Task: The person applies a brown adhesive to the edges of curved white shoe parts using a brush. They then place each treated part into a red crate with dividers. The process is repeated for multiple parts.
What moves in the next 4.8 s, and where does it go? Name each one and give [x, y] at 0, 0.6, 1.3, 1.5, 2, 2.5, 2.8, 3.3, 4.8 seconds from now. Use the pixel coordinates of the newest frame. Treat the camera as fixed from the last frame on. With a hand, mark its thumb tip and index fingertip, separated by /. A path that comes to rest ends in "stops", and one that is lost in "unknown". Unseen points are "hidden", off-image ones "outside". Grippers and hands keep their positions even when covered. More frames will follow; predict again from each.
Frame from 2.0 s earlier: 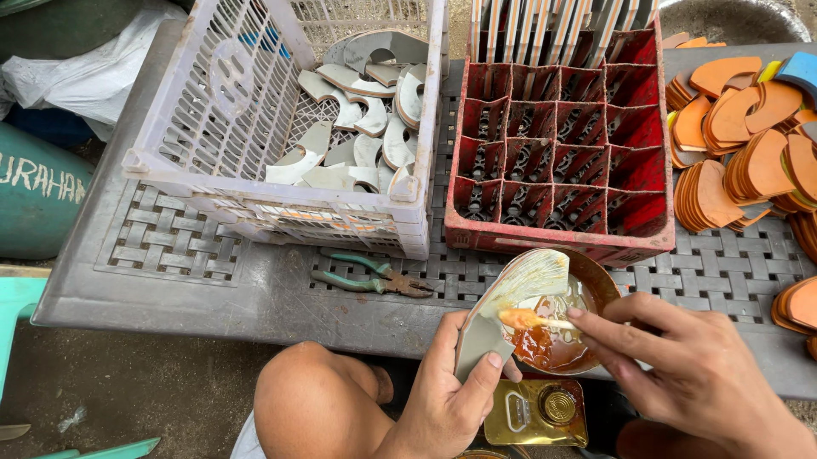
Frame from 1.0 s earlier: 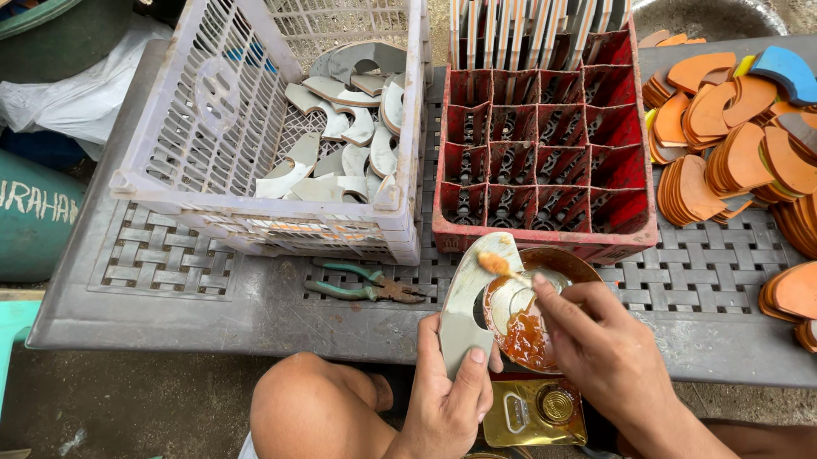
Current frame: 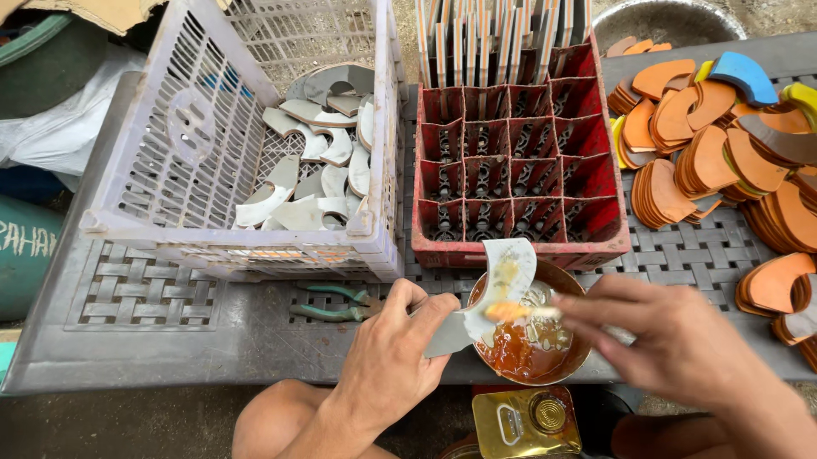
glue-coated toothbrush with blue and white handle: [546, 312] [594, 297] [580, 302] [583, 292] [601, 261] [593, 266] [585, 275] [545, 309] [528, 326]
curved white and grey shoe part: [485, 310] [499, 331] [504, 343] [498, 332] [489, 317] [484, 313] [483, 311] [474, 307] [460, 300]
left hand: [447, 347]/[449, 300] [435, 359]/[459, 320] [434, 362]/[465, 329] [429, 362]/[459, 326] [427, 356]/[444, 310] [426, 351]/[442, 309] [424, 348]/[440, 306] [426, 346]/[435, 299] [425, 338]/[418, 283]
right hand: [584, 331]/[560, 297] [617, 310]/[605, 283] [608, 309]/[600, 283] [610, 306]/[602, 279] [617, 290]/[615, 264] [612, 297]/[610, 269] [613, 297]/[613, 272] [572, 339]/[553, 305] [564, 359]/[535, 321]

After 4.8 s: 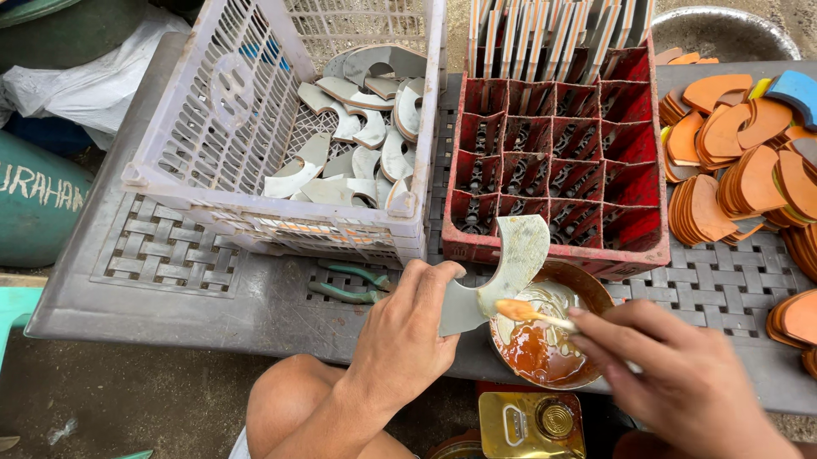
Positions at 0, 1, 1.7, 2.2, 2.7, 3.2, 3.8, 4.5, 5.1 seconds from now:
glue-coated toothbrush with blue and white handle: [562, 324] [686, 234] outside outside [792, 292] [778, 288] [777, 289] [784, 287] [727, 300]
curved white and grey shoe part: [495, 291] [522, 312] outside outside [588, 6] [571, 49] [575, 53] [568, 55] hidden
left hand: [454, 326]/[455, 269] [469, 342]/[467, 278] [594, 30]/outside outside [594, 35]/outside [588, 42]/[588, 4] [586, 49]/[586, 1] [580, 40]/[565, 10] outside
right hand: [596, 361]/[571, 319] [702, 274]/[710, 250] outside outside [803, 313]/[809, 282] [795, 312]/[794, 277] [793, 313]/[793, 278] [795, 308]/[798, 274] [736, 316]/[735, 294]

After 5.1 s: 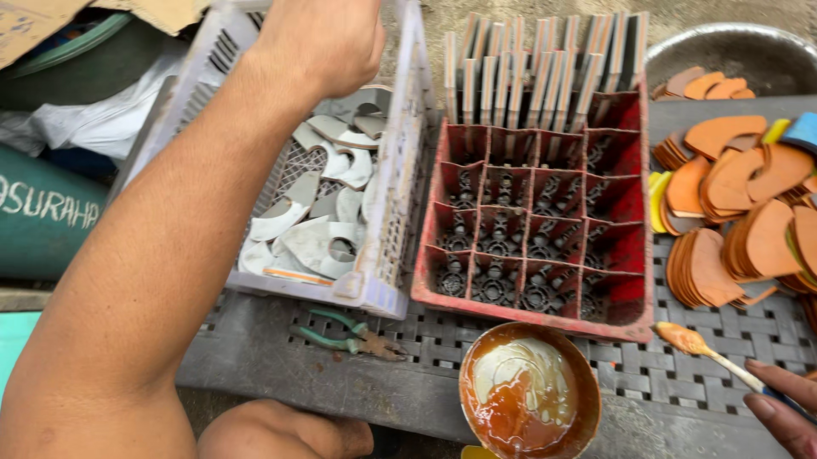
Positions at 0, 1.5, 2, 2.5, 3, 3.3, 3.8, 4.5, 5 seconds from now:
glue-coated toothbrush with blue and white handle: [738, 371] [548, 389] [534, 379] [523, 428] [533, 450] outside [729, 410] [465, 404] [472, 390]
curved white and grey shoe part: hidden outside outside outside outside outside [345, 357] [421, 370] [428, 365]
left hand: [352, 43]/[340, 38] outside outside outside outside outside [345, 410]/[364, 383] [424, 438]/[432, 412] [431, 439]/[435, 409]
right hand: [747, 393]/[747, 364] [571, 430]/[560, 399] [560, 429]/[547, 404] [572, 446]/[553, 435] outside/[555, 454] outside outside/[665, 410] [509, 441]/[477, 398] [508, 427]/[483, 387]

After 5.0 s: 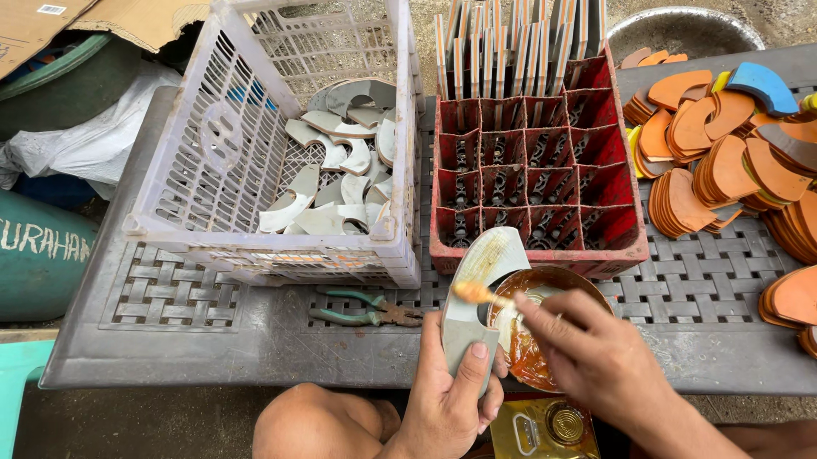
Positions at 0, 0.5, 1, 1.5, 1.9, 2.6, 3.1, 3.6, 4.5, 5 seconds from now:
glue-coated toothbrush with blue and white handle: [508, 303] [517, 281] [535, 244] [542, 254] [554, 260] [523, 322] [548, 318] [543, 303] [636, 237] [550, 299]
curved white and grey shoe part: [466, 287] [451, 280] [435, 279] [441, 284] [460, 290] [473, 300] [477, 300] [464, 295] [470, 278] [509, 272]
left hand: [481, 344]/[476, 328] [473, 343]/[468, 331] [464, 343]/[459, 328] [465, 343]/[460, 328] [472, 340]/[471, 328] [483, 348]/[480, 333] [487, 348]/[480, 335] [477, 340]/[473, 327] [457, 336]/[450, 289] [458, 308]/[472, 266]
right hand: [543, 330]/[518, 294] [549, 317]/[533, 273] [551, 301]/[543, 255] [546, 292]/[544, 250] [577, 293]/[573, 261] [598, 351]/[542, 311] [612, 352]/[553, 309] [595, 335]/[561, 300] [644, 265]/[647, 226] [597, 322]/[566, 279]

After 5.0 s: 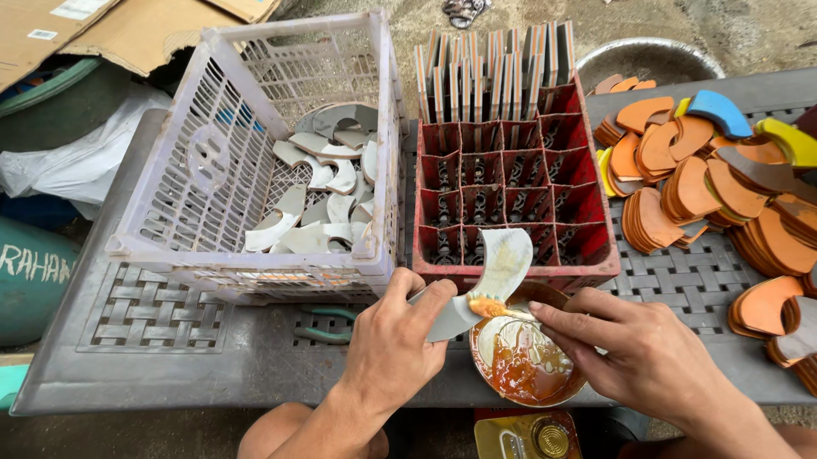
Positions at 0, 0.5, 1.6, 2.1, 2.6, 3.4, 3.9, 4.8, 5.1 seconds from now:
glue-coated toothbrush with blue and white handle: [525, 316] [570, 294] [585, 266] [610, 279] [572, 286] [527, 319] stops
curved white and grey shoe part: [485, 291] [493, 313] [498, 318] [494, 316] [492, 313] [472, 304] [480, 302] stops
left hand: [438, 327]/[449, 286] [441, 344]/[459, 303] [436, 352]/[459, 311] [432, 348]/[452, 306] [437, 344]/[451, 302] [431, 338]/[442, 290] [430, 333]/[442, 290] [432, 330]/[433, 282] [429, 337]/[435, 284]
right hand: [569, 337]/[539, 296] [606, 317]/[584, 284] [615, 299]/[603, 271] [632, 301]/[623, 269] [605, 317]/[590, 286] [566, 352]/[536, 314] [574, 349]/[547, 312] [566, 341]/[549, 306] [558, 328]/[549, 293]

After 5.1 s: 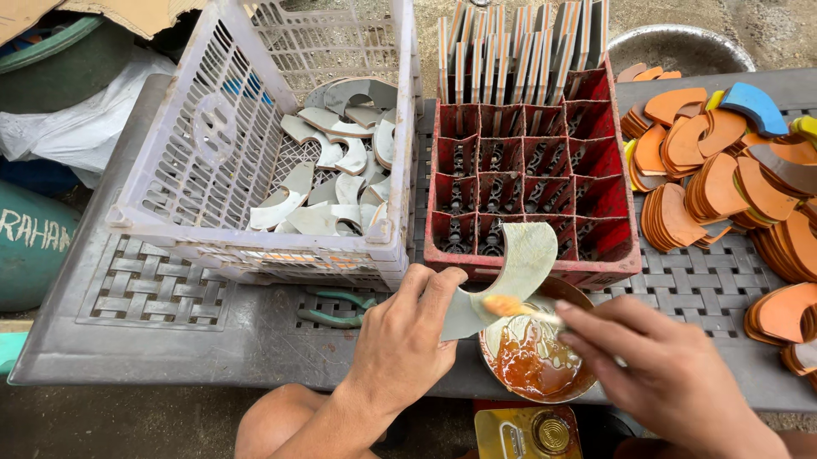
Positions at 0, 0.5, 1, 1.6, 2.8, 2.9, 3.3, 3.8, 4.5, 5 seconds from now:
glue-coated toothbrush with blue and white handle: [549, 319] [616, 263] [793, 215] outside [784, 240] [784, 242] [789, 247] [802, 245] [734, 261] hidden
curved white and grey shoe part: [503, 289] [524, 320] [523, 158] outside [571, 59] [568, 64] [561, 77] hidden hidden hidden
left hand: [445, 328]/[458, 274] [454, 343]/[474, 294] [500, 199]/[455, 119] outside [574, 41]/[578, 34] [569, 44]/[575, 39] [560, 76]/[562, 69] [564, 58]/[568, 48] [331, 94]/[328, 82] [281, 222]/[278, 210]
right hand: [585, 329]/[579, 292] [648, 279]/[648, 247] [807, 236]/outside outside [799, 257]/[804, 250] [797, 259]/[801, 251] [800, 267]/[805, 260] [816, 263]/outside [705, 269]/[709, 264] unknown

